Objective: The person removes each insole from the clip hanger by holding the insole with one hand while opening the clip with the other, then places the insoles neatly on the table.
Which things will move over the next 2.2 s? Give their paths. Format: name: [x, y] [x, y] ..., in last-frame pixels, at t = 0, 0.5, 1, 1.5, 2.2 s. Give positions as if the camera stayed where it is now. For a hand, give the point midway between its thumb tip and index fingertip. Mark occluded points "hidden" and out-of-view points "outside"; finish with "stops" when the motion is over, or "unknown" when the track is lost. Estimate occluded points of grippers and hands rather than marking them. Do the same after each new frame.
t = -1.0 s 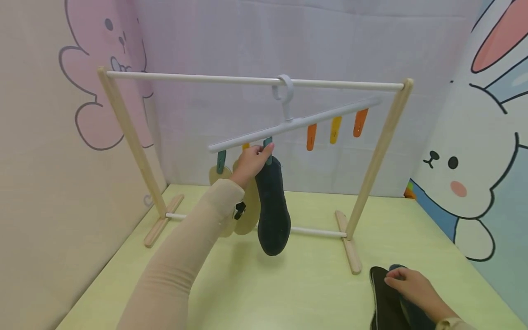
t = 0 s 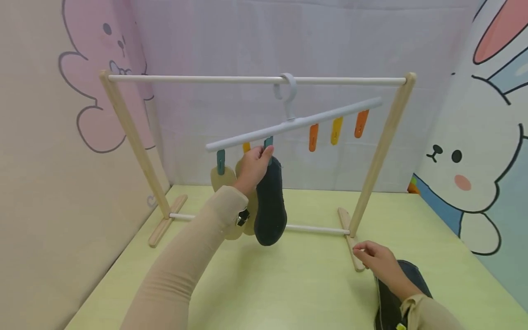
dark navy insole: [270, 203] [284, 209] [288, 215] stops
white hanger with colored clips: [295, 124] [303, 122] [311, 122] [321, 120] [317, 121]
left hand: [270, 153] [276, 155] [287, 150] [293, 147] [290, 143]
right hand: [351, 250] [319, 219] [291, 211] stops

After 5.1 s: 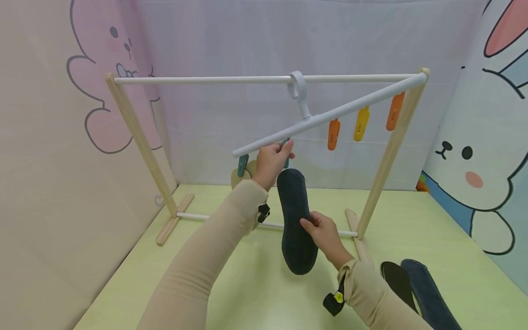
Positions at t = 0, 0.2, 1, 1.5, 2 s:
dark navy insole: [296, 222] [296, 223] [305, 224] [310, 231] [317, 239]
right hand: [300, 221] [300, 222] [308, 223] [313, 228] [319, 233]

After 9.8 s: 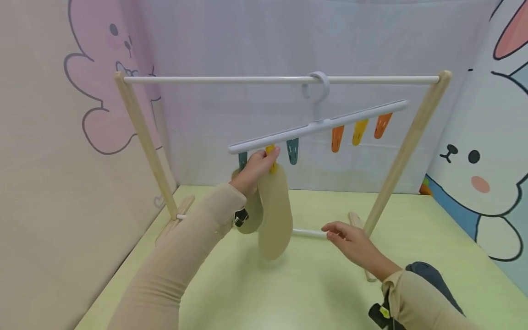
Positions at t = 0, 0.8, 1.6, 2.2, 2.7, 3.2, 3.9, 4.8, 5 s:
beige insole: [275, 213] [288, 226] [293, 236] [293, 230] [294, 230] [293, 231] [292, 234] stops
white hanger with colored clips: [319, 126] [332, 123] [336, 119] [335, 124] [334, 123] [329, 123] stops
left hand: [276, 155] [289, 159] [295, 157] [294, 154] [293, 154] [290, 155] [287, 157] stops
right hand: [323, 232] [292, 229] [298, 236] [297, 231] [298, 229] [298, 232] stops

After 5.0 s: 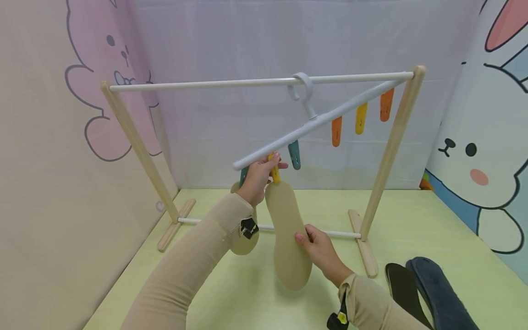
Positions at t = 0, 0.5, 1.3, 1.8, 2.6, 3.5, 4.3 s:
beige insole: [290, 235] [292, 236] [293, 238] [298, 239] [321, 242] [338, 247] hidden
left hand: [280, 158] [282, 156] [281, 159] [265, 155] [267, 162] [269, 162] unknown

